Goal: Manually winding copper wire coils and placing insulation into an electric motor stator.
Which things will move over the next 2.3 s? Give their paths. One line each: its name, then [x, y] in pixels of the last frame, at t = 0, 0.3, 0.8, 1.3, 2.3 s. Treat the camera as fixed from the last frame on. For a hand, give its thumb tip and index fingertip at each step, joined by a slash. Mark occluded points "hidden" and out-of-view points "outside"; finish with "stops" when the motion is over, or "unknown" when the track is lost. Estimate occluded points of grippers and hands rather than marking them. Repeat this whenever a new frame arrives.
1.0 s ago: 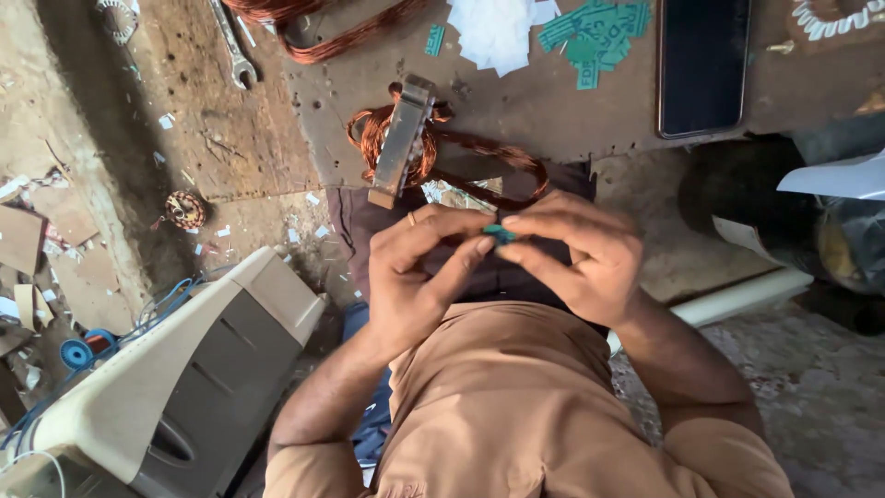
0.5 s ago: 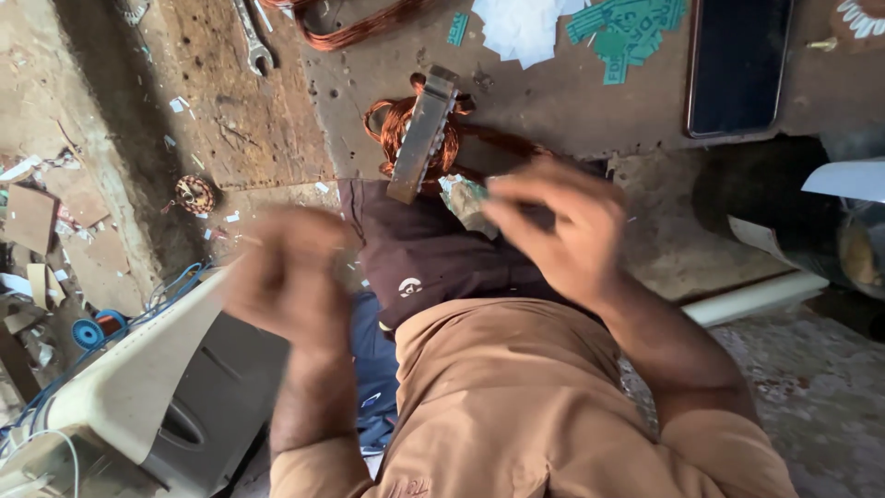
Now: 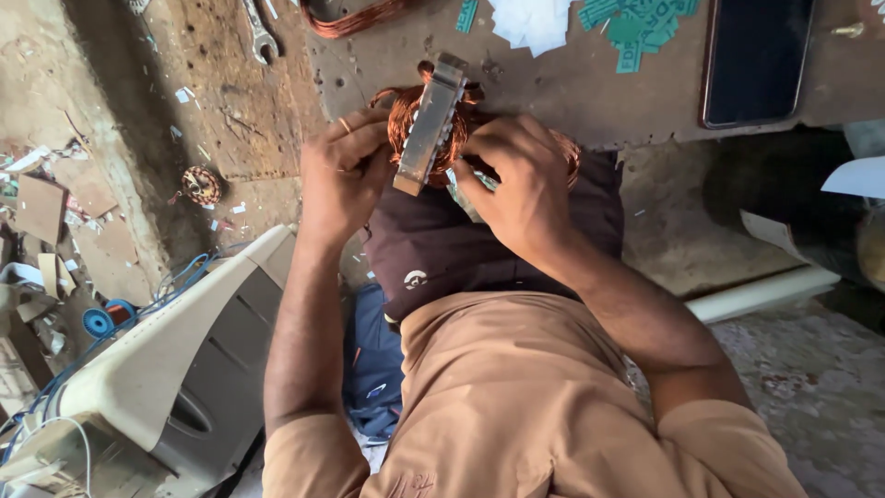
copper wire coil loop: [556, 142] [556, 142] [556, 142] [526, 146] [554, 151]
left hand: [389, 146]/[398, 122] [392, 145]/[402, 123] [389, 148]/[397, 127] [370, 102]/[367, 69] [396, 76]/[404, 69]
right hand: [458, 165]/[468, 153] [455, 161]/[462, 147] [462, 175]/[457, 157] [553, 183]/[544, 170] [612, 193]/[618, 181]

